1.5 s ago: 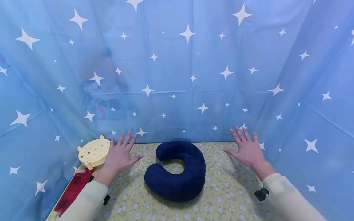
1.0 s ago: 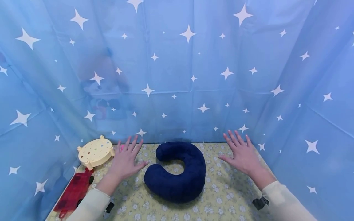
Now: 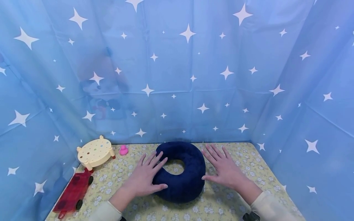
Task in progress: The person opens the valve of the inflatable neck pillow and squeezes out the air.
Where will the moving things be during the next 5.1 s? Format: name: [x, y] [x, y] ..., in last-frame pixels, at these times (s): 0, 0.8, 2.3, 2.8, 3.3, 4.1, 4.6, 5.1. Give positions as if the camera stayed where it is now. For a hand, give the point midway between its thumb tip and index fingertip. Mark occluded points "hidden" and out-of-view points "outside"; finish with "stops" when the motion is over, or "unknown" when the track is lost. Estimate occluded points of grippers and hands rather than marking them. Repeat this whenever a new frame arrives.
navy inflatable neck pillow: [188, 174] [188, 174] [188, 175] [187, 174] [184, 174] [183, 174] [180, 175] [179, 175]
left hand: [171, 172] [183, 182] [183, 185] [180, 183] [184, 183] [180, 183] stops
right hand: [206, 164] [197, 178] [196, 184] [190, 183] [187, 183] [195, 179] [186, 183] [200, 179]

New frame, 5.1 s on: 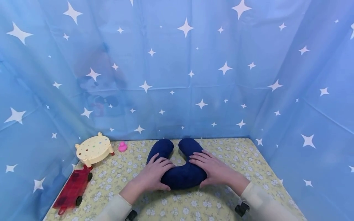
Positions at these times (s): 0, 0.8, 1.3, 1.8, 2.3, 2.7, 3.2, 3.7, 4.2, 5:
left hand: [178, 178] [182, 178] [182, 178] [182, 177] [182, 177] [182, 177] [182, 177] [183, 176] [176, 170] [172, 169]
right hand: [198, 175] [192, 178] [202, 180] [203, 190] [204, 188] [205, 188] [201, 192] [190, 194] [188, 194] [187, 194]

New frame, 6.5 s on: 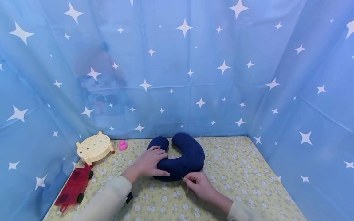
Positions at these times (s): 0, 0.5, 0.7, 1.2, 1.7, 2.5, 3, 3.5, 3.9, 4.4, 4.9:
left hand: [173, 167] [181, 168] [178, 167] [174, 163] [176, 164] [174, 171] [175, 172] [175, 171] [175, 171] [176, 172] [192, 174]
right hand: [187, 182] [187, 186] [187, 186] [188, 187] [187, 190] [182, 194] [175, 196] [178, 194] [189, 185] [196, 172] [195, 169]

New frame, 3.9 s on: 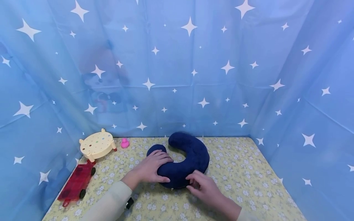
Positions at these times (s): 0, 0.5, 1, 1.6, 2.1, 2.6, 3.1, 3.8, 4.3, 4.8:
left hand: [177, 171] [178, 171] [193, 174] [189, 167] [190, 166] [195, 167] stops
right hand: [190, 184] [198, 172] [197, 169] [193, 163] [195, 160] [192, 157] [199, 160] [199, 167] stops

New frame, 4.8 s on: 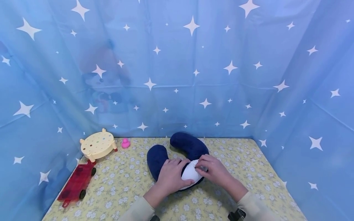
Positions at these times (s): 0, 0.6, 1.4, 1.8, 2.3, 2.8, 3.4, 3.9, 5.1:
left hand: [197, 171] [196, 171] [196, 171] [196, 171] [196, 171] [196, 171] [196, 172] [196, 171] [189, 174]

